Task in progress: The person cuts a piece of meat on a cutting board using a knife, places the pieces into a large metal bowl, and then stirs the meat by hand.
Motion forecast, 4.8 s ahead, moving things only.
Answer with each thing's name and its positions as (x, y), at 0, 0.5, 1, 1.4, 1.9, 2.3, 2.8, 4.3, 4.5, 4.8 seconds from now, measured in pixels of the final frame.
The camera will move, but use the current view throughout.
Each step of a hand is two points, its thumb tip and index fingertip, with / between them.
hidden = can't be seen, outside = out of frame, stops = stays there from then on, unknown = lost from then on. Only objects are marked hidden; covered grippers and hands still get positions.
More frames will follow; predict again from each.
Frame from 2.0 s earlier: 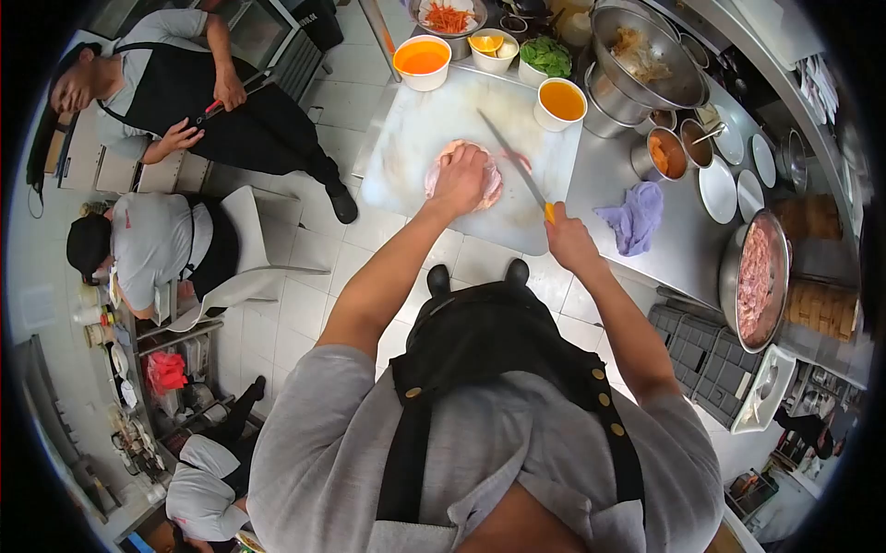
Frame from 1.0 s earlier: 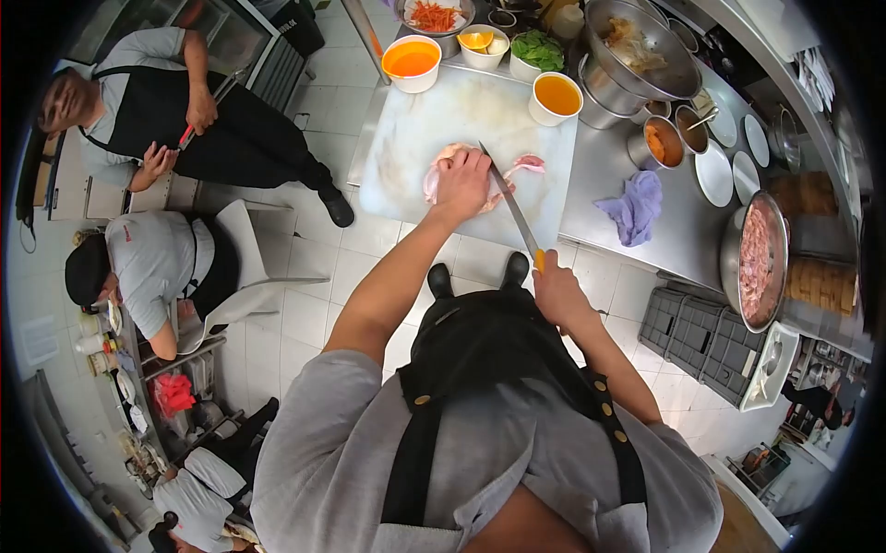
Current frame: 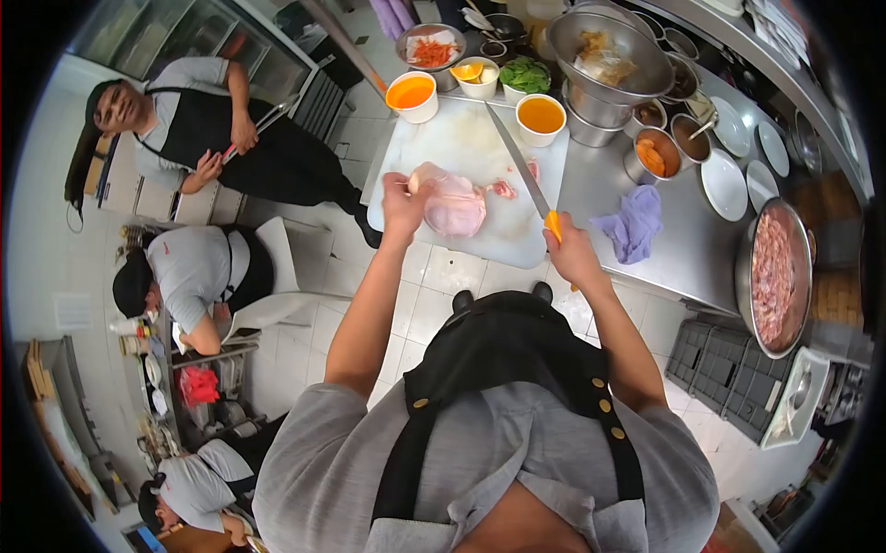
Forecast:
long knife with yellow handle: (529, 178) (486, 227) (514, 195) (499, 237) (467, 233) (459, 194) (461, 208) (460, 206) (510, 206) (442, 216)
large piece of raw chicken: (451, 202) (438, 212) (441, 207) (437, 206) (436, 204) (434, 203) (448, 211) (436, 206) (436, 207) (428, 202)
left hand: (430, 181)/(410, 175) (457, 196)/(453, 185) (460, 199)/(456, 186) (464, 212)/(462, 197) (466, 211)/(465, 197) (468, 214)/(466, 199) (446, 191)/(443, 180) (459, 205)/(454, 190) (456, 205)/(454, 190) (457, 209)/(453, 198)
right hand: (547, 228)/(558, 217) (521, 276)/(531, 262) (549, 244)/(560, 233) (533, 286)/(545, 271) (499, 293)/(514, 281) (484, 248)/(493, 233) (506, 256)/(512, 244) (494, 249)/(502, 232) (536, 263)/(546, 246) (471, 272)/(487, 262)

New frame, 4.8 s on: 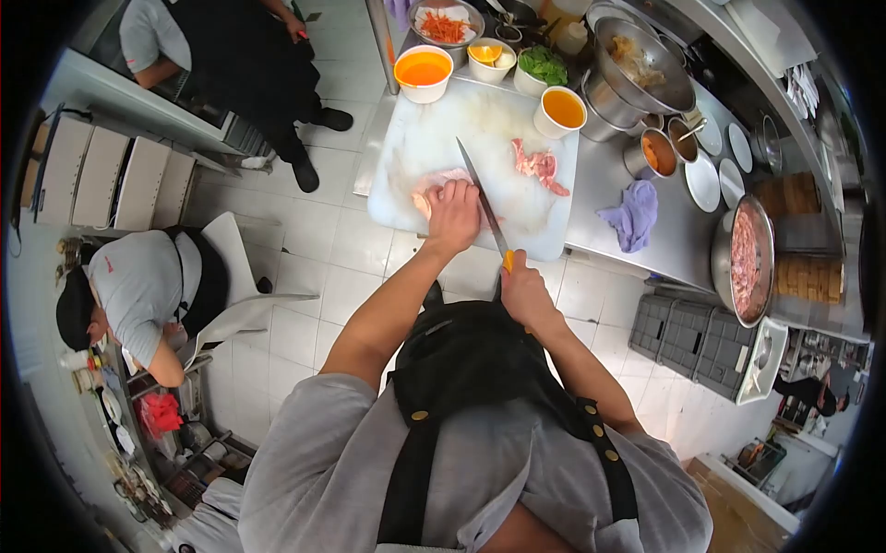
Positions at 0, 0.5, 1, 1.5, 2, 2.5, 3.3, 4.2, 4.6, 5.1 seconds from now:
long knife with yellow handle: (489, 212) (481, 184) (523, 218) (545, 209) (493, 193) (493, 193) (493, 193) (566, 190) (554, 223) (536, 210)
large piece of raw chicken: (440, 192) (441, 193) (450, 200) (444, 201) (444, 201) (444, 201) (444, 201) (444, 201) (444, 201) (463, 204)
left hand: (478, 201)/(474, 189) (476, 203)/(476, 191) (466, 189)/(466, 177) (475, 230)/(490, 222) (409, 360)/(402, 350) (446, 344)/(439, 341) (436, 372)/(427, 365) (498, 164)/(497, 158) (480, 118)/(478, 124) (463, 164)/(457, 148)
right hand: (503, 269)/(519, 257) (511, 230)/(516, 218) (539, 270)/(549, 254) (562, 258)/(571, 242) (517, 289)/(505, 281) (463, 294)/(465, 294) (527, 238)/(527, 242) (607, 246)/(610, 241) (598, 283)/(599, 278) (568, 276)/(577, 262)

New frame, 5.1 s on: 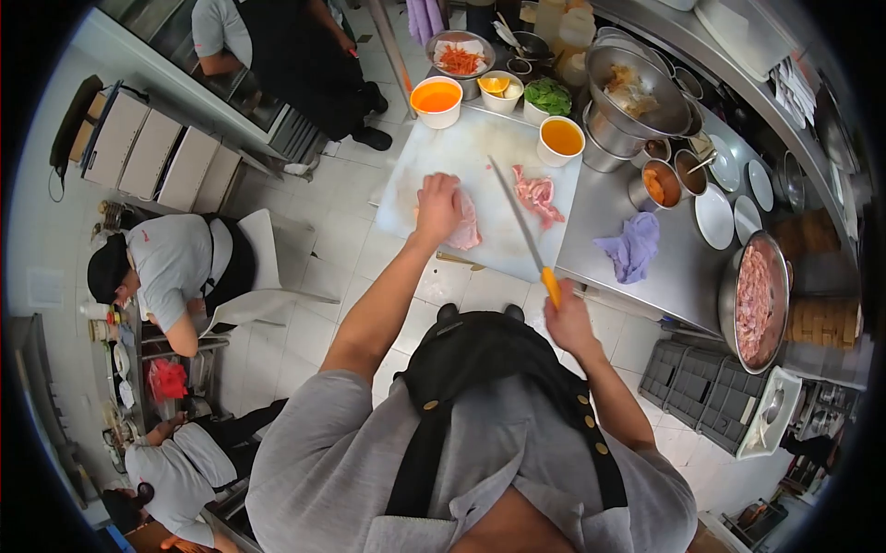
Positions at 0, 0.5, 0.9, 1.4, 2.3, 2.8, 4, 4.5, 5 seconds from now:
long knife with yellow handle: (526, 231) (502, 246) (467, 197) (493, 245) (528, 208) (466, 202) (546, 215) (507, 242) (484, 197)
large piece of raw chicken: (458, 220) (455, 221) (457, 221) (450, 217) (454, 220) (453, 224) (469, 216) (477, 219) (460, 212)
left hand: (459, 183)/(456, 169) (450, 196)/(454, 188) (453, 200)/(456, 192) (458, 211)/(460, 203) (460, 213)/(461, 197) (458, 217)/(452, 203) (431, 203)/(434, 199) (482, 215)/(484, 208) (488, 216)/(488, 206)
right hand: (548, 295)/(559, 282) (522, 295)/(535, 282) (491, 241)/(499, 231) (509, 299)/(522, 288) (544, 260)/(557, 248) (489, 241)/(501, 228) (566, 268)/(572, 258) (526, 289)/(538, 284) (509, 247)/(515, 233)

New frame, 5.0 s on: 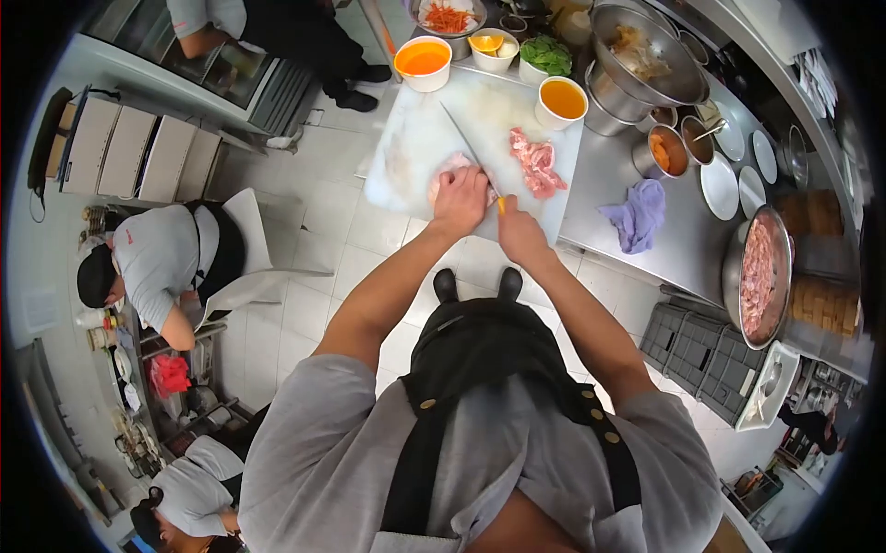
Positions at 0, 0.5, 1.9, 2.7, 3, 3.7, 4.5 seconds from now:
long knife with yellow handle: (479, 163) (514, 207) (529, 177) (504, 205) (497, 216) (532, 179) (474, 160)
right hand: (508, 217)/(514, 202) (538, 259)/(549, 248) (544, 239)/(557, 227) (523, 258)/(537, 244) (510, 270)/(526, 259) (544, 232)/(556, 219) (490, 218)/(503, 204)

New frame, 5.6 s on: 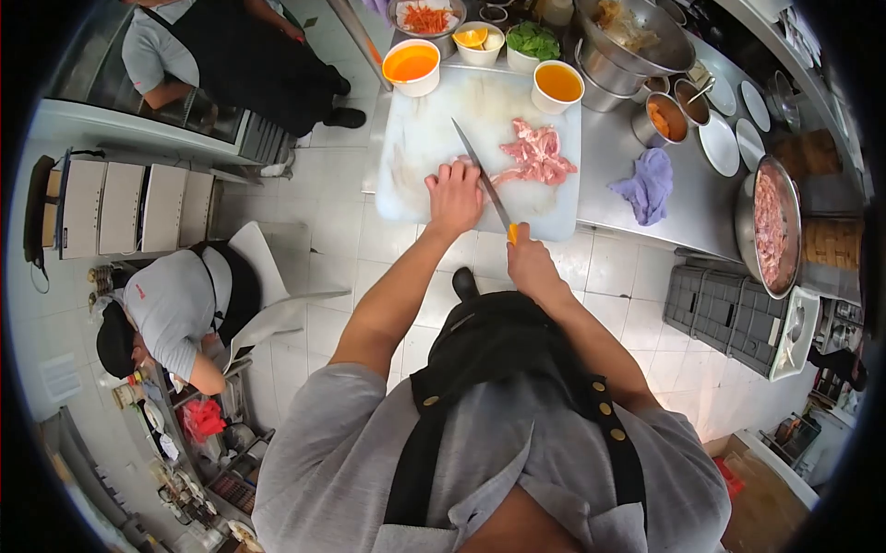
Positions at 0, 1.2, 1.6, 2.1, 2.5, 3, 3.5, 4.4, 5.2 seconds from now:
long knife with yellow handle: (491, 191) (507, 204) (534, 183) (513, 210) (531, 169) (492, 201) (510, 191) (464, 168) (529, 164)
left hand: (475, 186)/(475, 172) (466, 178)/(460, 161) (466, 178)/(460, 162) (469, 180)/(460, 166) stops
right hand: (508, 243)/(521, 227) (545, 256)/(549, 241) (557, 236)/(558, 220) (547, 254)/(550, 238) (562, 209)/(564, 193) (522, 251)/(532, 235) (549, 242)/(548, 222) (514, 196)/(510, 182) (564, 211)/(570, 196)

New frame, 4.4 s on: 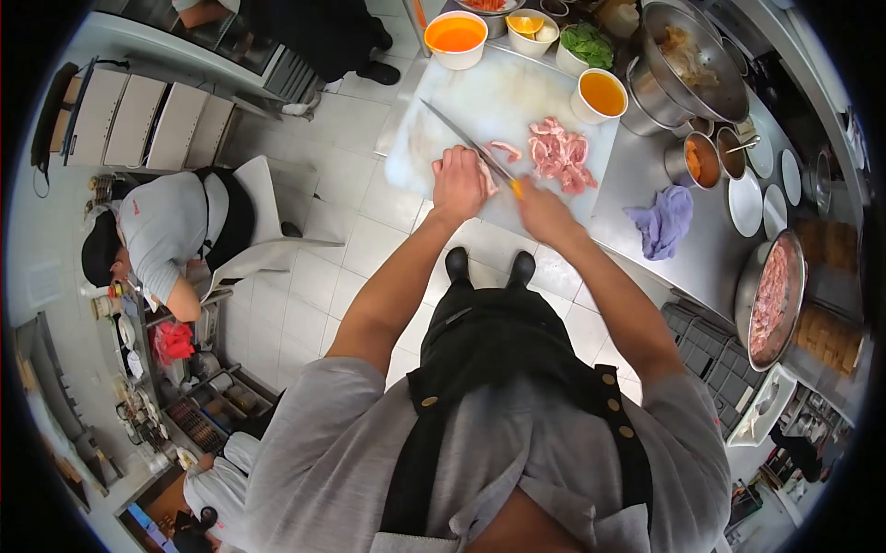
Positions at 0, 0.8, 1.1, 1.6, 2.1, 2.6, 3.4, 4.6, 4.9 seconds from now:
long knife with yellow handle: (483, 153) (550, 167) (556, 234) (506, 206) (531, 227) (496, 163) (537, 179) (505, 211) (509, 184)
left hand: (477, 168)/(476, 155) (477, 169)/(474, 154) (475, 168)/(473, 154) (478, 172)/(474, 157) (478, 166)/(474, 154) (479, 174)/(478, 160) (475, 177)/(474, 164) (466, 187)/(468, 179) (463, 186)/(467, 181)
right hand: (526, 194)/(526, 180) (573, 224)/(584, 211) (586, 290)/(596, 279) (529, 266)/(542, 249) (562, 274)/(570, 261) (519, 218)/(528, 198) (558, 237)/(571, 224) (532, 269)/(545, 250) (540, 231)/(549, 217)

